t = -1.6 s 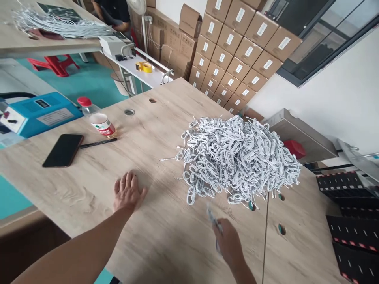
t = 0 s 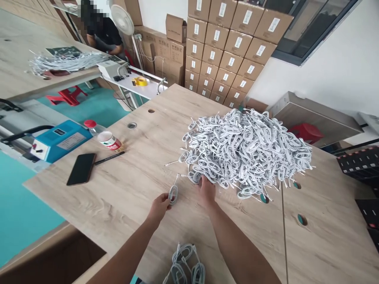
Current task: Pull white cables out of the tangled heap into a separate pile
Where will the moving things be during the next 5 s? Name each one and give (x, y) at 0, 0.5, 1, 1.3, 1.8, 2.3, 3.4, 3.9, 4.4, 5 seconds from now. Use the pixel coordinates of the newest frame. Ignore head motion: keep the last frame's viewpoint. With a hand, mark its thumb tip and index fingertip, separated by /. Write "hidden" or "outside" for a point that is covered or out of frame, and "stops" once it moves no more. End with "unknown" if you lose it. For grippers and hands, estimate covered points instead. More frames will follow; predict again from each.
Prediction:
coiled white cable: (173, 194) (169, 195) (170, 194) (177, 183) (183, 248) hidden hidden hidden hidden hidden
coiled white cable: (200, 181) (203, 197) (192, 258) hidden hidden hidden hidden hidden hidden hidden
coiled white cable: hidden (192, 177) (192, 177) (192, 177) (192, 177) (192, 177) (199, 220) hidden hidden hidden
coiled white cable: hidden hidden hidden hidden (211, 183) (211, 182) (221, 224) hidden hidden hidden
coiled white cable: hidden hidden hidden hidden hidden hidden (192, 175) (192, 178) (197, 230) hidden
coiled white cable: hidden hidden hidden hidden hidden hidden (245, 190) (245, 190) (245, 190) (251, 204)
left hand: (173, 199)/(173, 196) (173, 199)/(172, 196) (173, 198)/(172, 194) (182, 185)/(178, 185) (174, 251)/(184, 244) (188, 181)/(194, 181) (191, 221)/(190, 226) (189, 180)/(193, 182) (196, 225)/(197, 225) (211, 245)/(219, 237)
right hand: (198, 184)/(200, 176) (198, 181)/(195, 181) (194, 249)/(195, 251) (207, 182)/(206, 178) (214, 229)/(212, 231) (216, 172)/(215, 171) (224, 231)/(223, 229) (221, 182)/(222, 181) (240, 204)/(240, 195) (253, 204)/(254, 201)

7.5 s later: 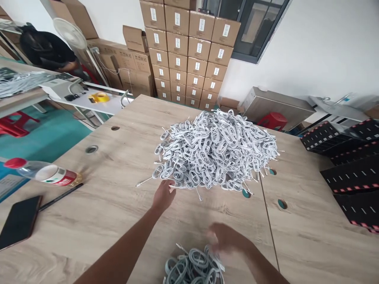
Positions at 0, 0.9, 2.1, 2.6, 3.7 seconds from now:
coiled white cable: hidden (190, 189) (183, 196) hidden hidden
left hand: (172, 190)/(174, 185) (170, 188)/(174, 187) (167, 208)/(171, 206) (169, 221)/(172, 220) unknown
right hand: (210, 245)/(203, 230) (193, 189)/(193, 184) (186, 195)/(185, 190) (196, 235)/(194, 238) (196, 217)/(198, 223)

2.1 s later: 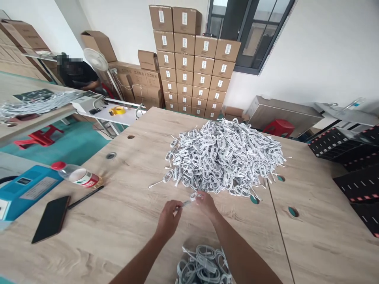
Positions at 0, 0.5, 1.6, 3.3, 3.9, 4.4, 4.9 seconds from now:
coiled white cable: hidden hidden hidden (174, 204) (175, 214) hidden hidden
coiled white cable: hidden hidden hidden hidden hidden (237, 188) (249, 212)
left hand: (179, 209)/(182, 207) (181, 221)/(183, 221) unknown
right hand: (197, 197)/(195, 192) (207, 235)/(205, 239) (206, 219)/(208, 224) unknown

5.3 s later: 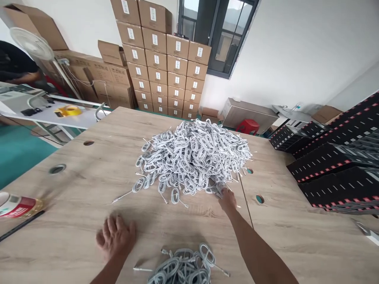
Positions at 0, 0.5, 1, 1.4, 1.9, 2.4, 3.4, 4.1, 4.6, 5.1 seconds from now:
coiled white cable: hidden (210, 190) (216, 212) hidden hidden hidden hidden hidden hidden hidden
coiled white cable: (175, 196) (175, 196) (173, 197) (178, 256) hidden hidden hidden hidden hidden hidden
coiled white cable: hidden hidden hidden hidden (161, 188) (162, 188) hidden (153, 200) (166, 210) hidden
bunch of coiled white cables: hidden hidden hidden hidden hidden (196, 196) hidden (217, 234) (204, 259) hidden
left hand: (129, 217)/(116, 213) (130, 220)/(117, 215) (176, 203)/(179, 196) (168, 269)/(183, 255) (157, 208)/(163, 198) (162, 197)/(163, 196) unknown
right hand: (221, 200)/(219, 190) (214, 208)/(208, 195) (219, 218)/(218, 215) (194, 210)/(196, 207) (202, 200)/(203, 199) (194, 197)/(199, 197) unknown

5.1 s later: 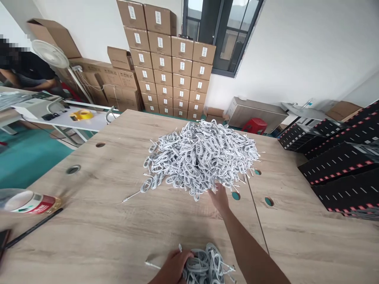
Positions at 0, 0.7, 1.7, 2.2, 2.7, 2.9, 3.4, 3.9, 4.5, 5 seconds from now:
coiled white cable: hidden (206, 192) (208, 246) hidden hidden hidden hidden hidden hidden hidden
coiled white cable: hidden hidden hidden hidden hidden (191, 206) (191, 208) (187, 212) (191, 241) hidden
coiled white cable: hidden hidden hidden hidden hidden hidden hidden hidden (206, 187) (196, 194)
left hand: outside/(194, 258) (147, 232)/(145, 218) (193, 263)/(195, 242) unknown
right hand: (209, 189)/(213, 185) (201, 198)/(202, 194) (199, 247)/(195, 232) (210, 148)/(211, 143) (214, 170)/(213, 170) (200, 184)/(200, 184) (195, 211)/(192, 209) (191, 214)/(189, 213) (203, 189)/(203, 187) (198, 195)/(194, 193)

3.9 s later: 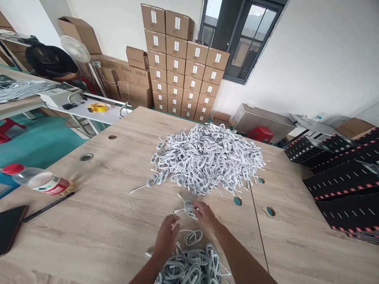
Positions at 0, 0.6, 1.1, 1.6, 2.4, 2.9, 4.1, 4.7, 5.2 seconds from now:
coiled white cable: (190, 210) (192, 238) hidden hidden hidden hidden hidden hidden hidden
coiled white cable: hidden (211, 188) (200, 193) hidden hidden hidden hidden hidden hidden
coiled white cable: hidden hidden hidden hidden (218, 168) (228, 193) hidden hidden hidden
left hand: (177, 223)/(180, 220) (196, 245)/(198, 238) (170, 206)/(177, 205) (199, 254)/(198, 243) (196, 258)/(197, 235) unknown
right hand: (193, 212)/(191, 212) (208, 189)/(207, 187) (202, 194)/(198, 192) (194, 276)/(195, 277) (215, 170)/(216, 164) (228, 185)/(231, 188) (210, 218)/(205, 208) (201, 218)/(197, 211) (206, 231)/(204, 226)

